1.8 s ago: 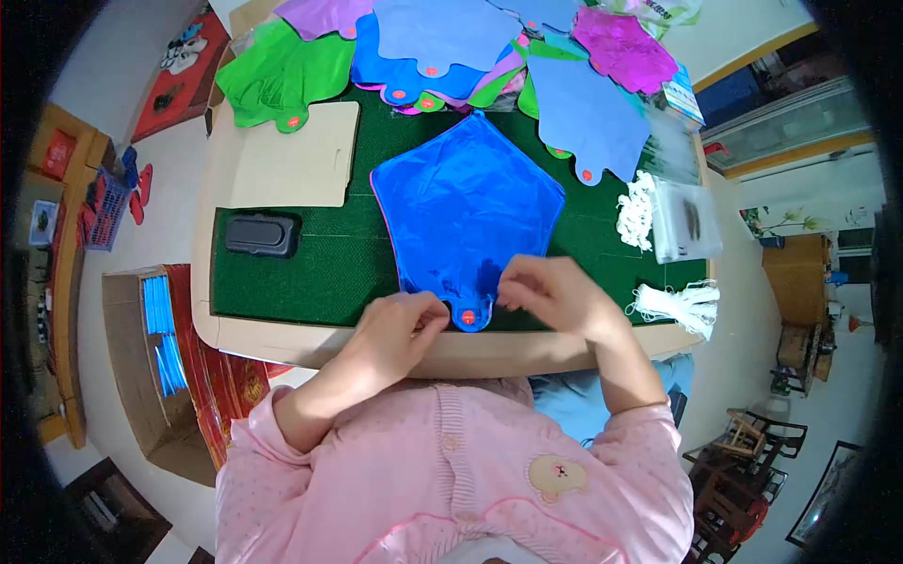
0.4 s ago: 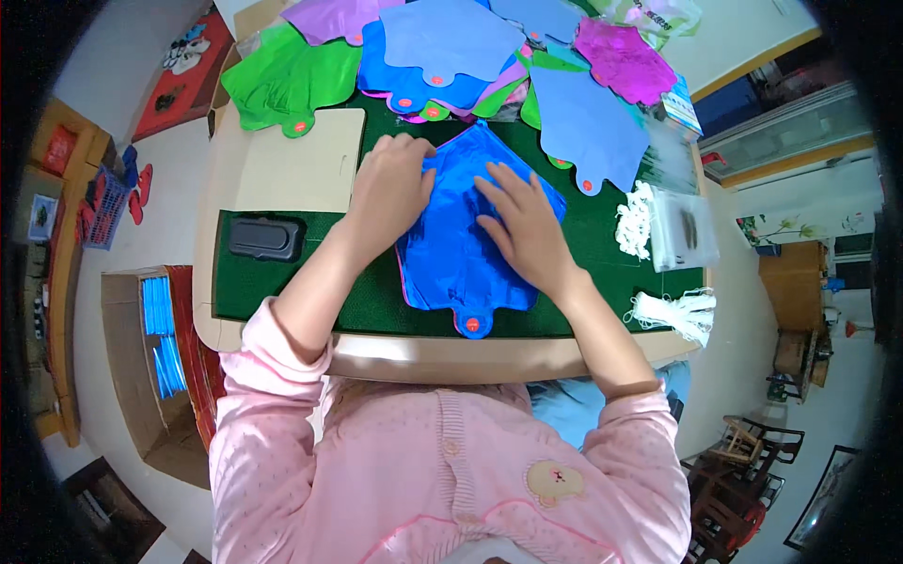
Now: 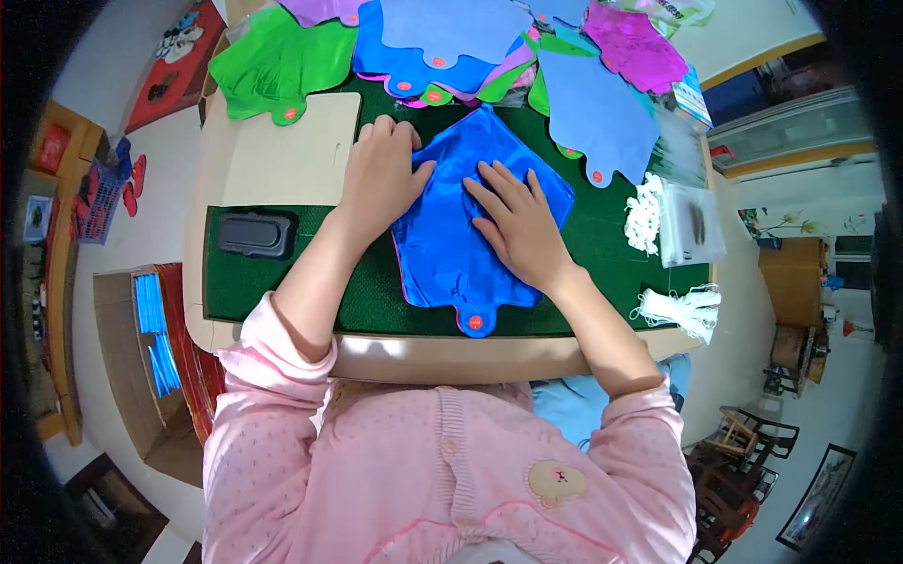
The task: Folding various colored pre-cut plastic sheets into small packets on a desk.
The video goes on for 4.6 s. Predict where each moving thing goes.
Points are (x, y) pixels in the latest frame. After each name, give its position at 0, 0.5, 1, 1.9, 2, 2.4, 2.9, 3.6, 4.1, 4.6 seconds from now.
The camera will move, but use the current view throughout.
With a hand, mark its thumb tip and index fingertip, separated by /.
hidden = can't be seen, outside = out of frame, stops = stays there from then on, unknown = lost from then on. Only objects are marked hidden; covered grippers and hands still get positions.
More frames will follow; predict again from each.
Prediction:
blue and pink foil sheet bundle: (473, 221) (473, 223) (486, 221) (485, 226) (483, 227) (486, 227) stops
left hand: (424, 164)/(411, 139) (430, 191)/(411, 187) (470, 194)/(459, 175) (449, 203)/(428, 159) (451, 198)/(429, 153) (445, 203)/(444, 163) (459, 206)/(459, 168) (452, 207)/(458, 171) (461, 193)/(460, 142) (464, 187)/(465, 143)

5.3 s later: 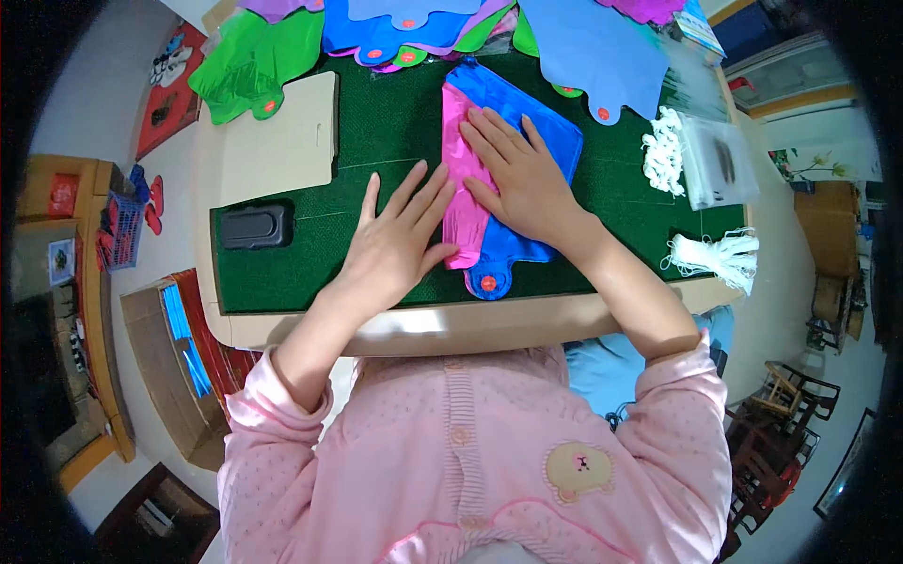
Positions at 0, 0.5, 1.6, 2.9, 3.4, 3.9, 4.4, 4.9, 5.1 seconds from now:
left hand: (450, 246)/(452, 184) (467, 181)/(468, 135) (475, 183)/(471, 136) (502, 201)/(489, 160) (503, 206)/(487, 162) (501, 205)/(482, 154) (502, 203)/(483, 146) (501, 203)/(474, 146) (501, 203)/(474, 146)
right hand: (473, 181)/(466, 124) (482, 172)/(475, 123) (499, 134)/(485, 104) (485, 118)/(488, 105) (503, 161)/(485, 118) (494, 159)/(482, 114) (494, 161)/(490, 109) (495, 160)/(488, 112) (498, 162)/(487, 117)

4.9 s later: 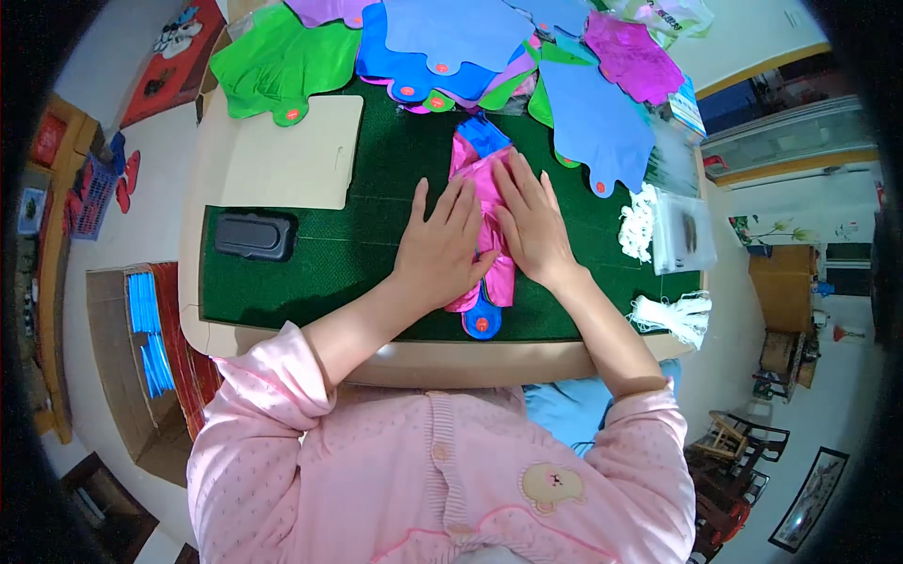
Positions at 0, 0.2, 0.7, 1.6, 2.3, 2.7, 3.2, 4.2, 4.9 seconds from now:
blue and pink foil sheet bundle: (484, 227) (484, 227) (484, 228) (485, 225) (480, 225) (480, 217) (489, 181) (481, 184) (493, 201)
left hand: (493, 253)/(478, 197) (492, 253)/(477, 197) (493, 253)/(476, 198) (476, 225)/(472, 199) (468, 223)/(483, 193) (469, 204)/(483, 170) (449, 206)/(459, 180) (471, 213)/(481, 212) (478, 236)/(487, 240)
right hand: (494, 213)/(496, 168) (495, 215)/(493, 172) (505, 228)/(515, 175) (525, 276)/(498, 247) (513, 277)/(476, 248) (510, 272)/(476, 247) (518, 195)/(516, 192) (497, 205)/(495, 178) (512, 180)/(510, 177)

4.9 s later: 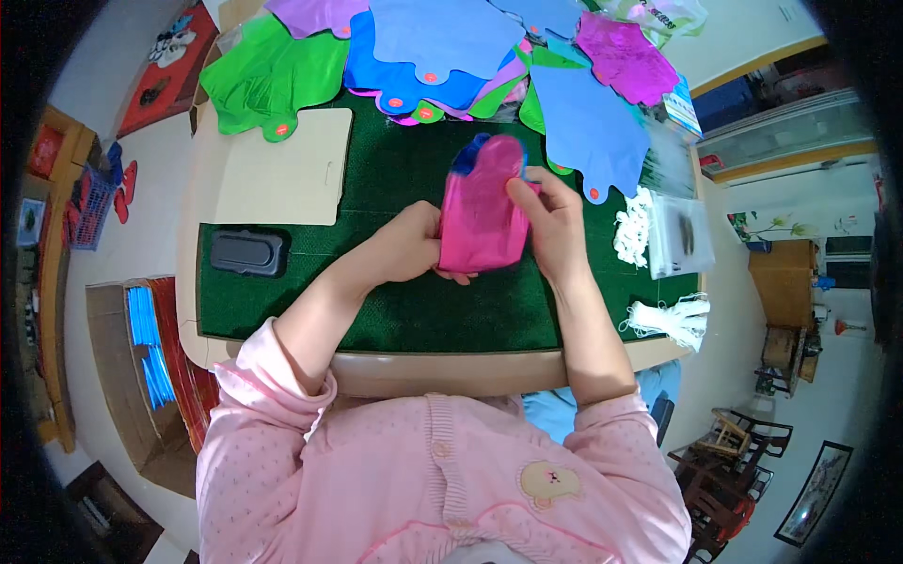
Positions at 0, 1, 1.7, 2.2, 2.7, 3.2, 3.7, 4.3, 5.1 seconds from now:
blue and pink foil sheet bundle: (484, 211) (495, 202) (478, 176) (452, 157) (447, 155) (473, 178) (483, 188) (518, 189) (496, 197)
left hand: (470, 248)/(479, 251) (498, 228)/(499, 229) (486, 207)/(490, 207) (467, 185)/(475, 190) (462, 182)/(474, 193) (485, 210)/(490, 211) (490, 222)/(494, 230) (482, 222)/(492, 231) (460, 184)/(457, 184)
right hand: (503, 190)/(501, 188) (522, 182)/(524, 177) (513, 180)/(507, 179) (497, 194)/(499, 195) (500, 193)/(500, 193) (505, 186)/(514, 190) (506, 182)/(496, 177) (537, 168)/(519, 165) (502, 190)/(485, 185)

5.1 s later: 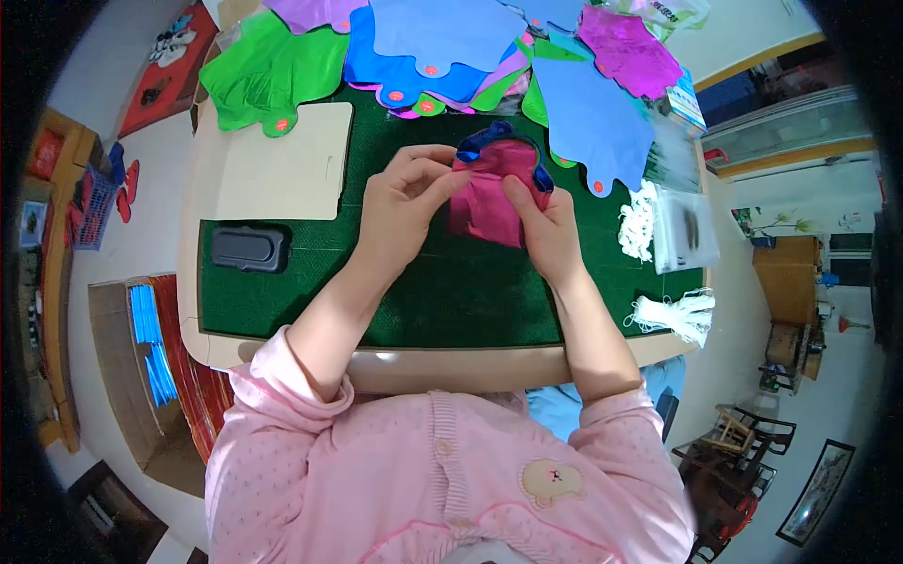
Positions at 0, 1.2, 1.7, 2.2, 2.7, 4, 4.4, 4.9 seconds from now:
blue and pink foil sheet bundle: (498, 190) (522, 196) (507, 203) (461, 166) (485, 206) (471, 214) (471, 204) (503, 180)
left hand: (461, 177)/(458, 178) (481, 224)/(484, 241) (507, 237)/(503, 236) (460, 172)/(461, 177) (470, 190)/(480, 199) (466, 194)/(472, 194) (462, 182)/(467, 187) (401, 186)/(396, 159)
right hand: (504, 183)/(486, 178) (537, 164)/(529, 158) (524, 172)/(519, 165) (481, 215)/(480, 208) (502, 190)/(492, 177) (512, 187)/(502, 181) (478, 197)/(471, 179) (508, 173)/(503, 160)

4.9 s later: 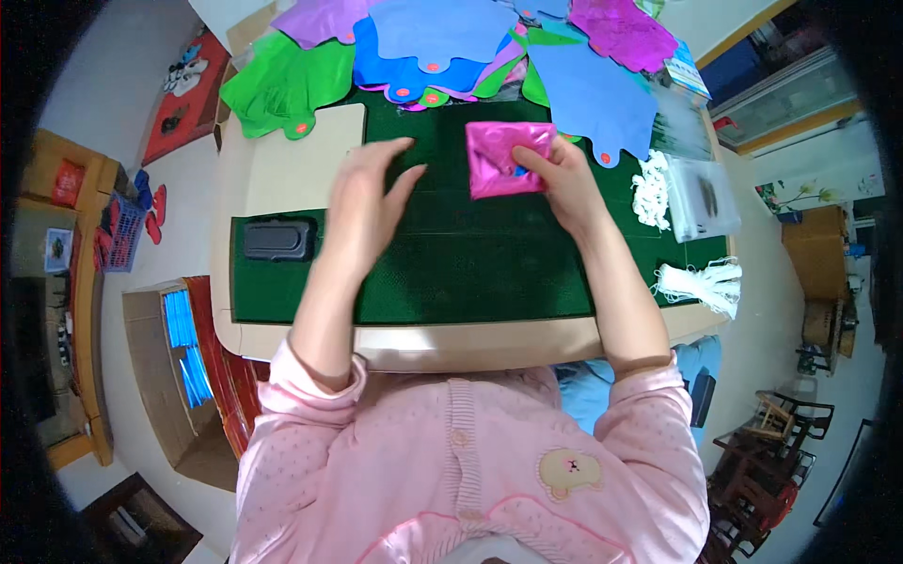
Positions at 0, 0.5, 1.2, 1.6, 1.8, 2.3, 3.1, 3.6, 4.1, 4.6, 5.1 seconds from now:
blue and pink foil sheet bundle: (509, 158) (513, 150) (530, 135) (451, 209) (431, 206) (439, 207) (445, 210) (444, 208) (452, 178) (446, 176) (453, 176)
cardboard backing card with barcode: (302, 159) (300, 161) (370, 176) (436, 215) (446, 212) (458, 210) (462, 210) (462, 208) (463, 171) (449, 170) (455, 168)
left hand: (412, 171)/(406, 147) (335, 205)/(335, 165) (404, 212)/(411, 204) (344, 228)/(347, 209) (370, 235)/(381, 215) (415, 223)/(409, 210) (428, 200)/(409, 204) (426, 197)/(415, 199) (422, 180)/(428, 170) (417, 177)/(426, 166) (423, 182)/(428, 162)
right hand: (513, 150)/(507, 140) (519, 141)/(517, 130) (529, 136)/(530, 123) (455, 231)/(441, 219) (429, 232)/(421, 220) (475, 239)/(454, 221) (478, 268)/(441, 244) (494, 279)/(478, 248) (489, 222)/(488, 197) (483, 209)/(475, 190) (493, 201)/(482, 198)

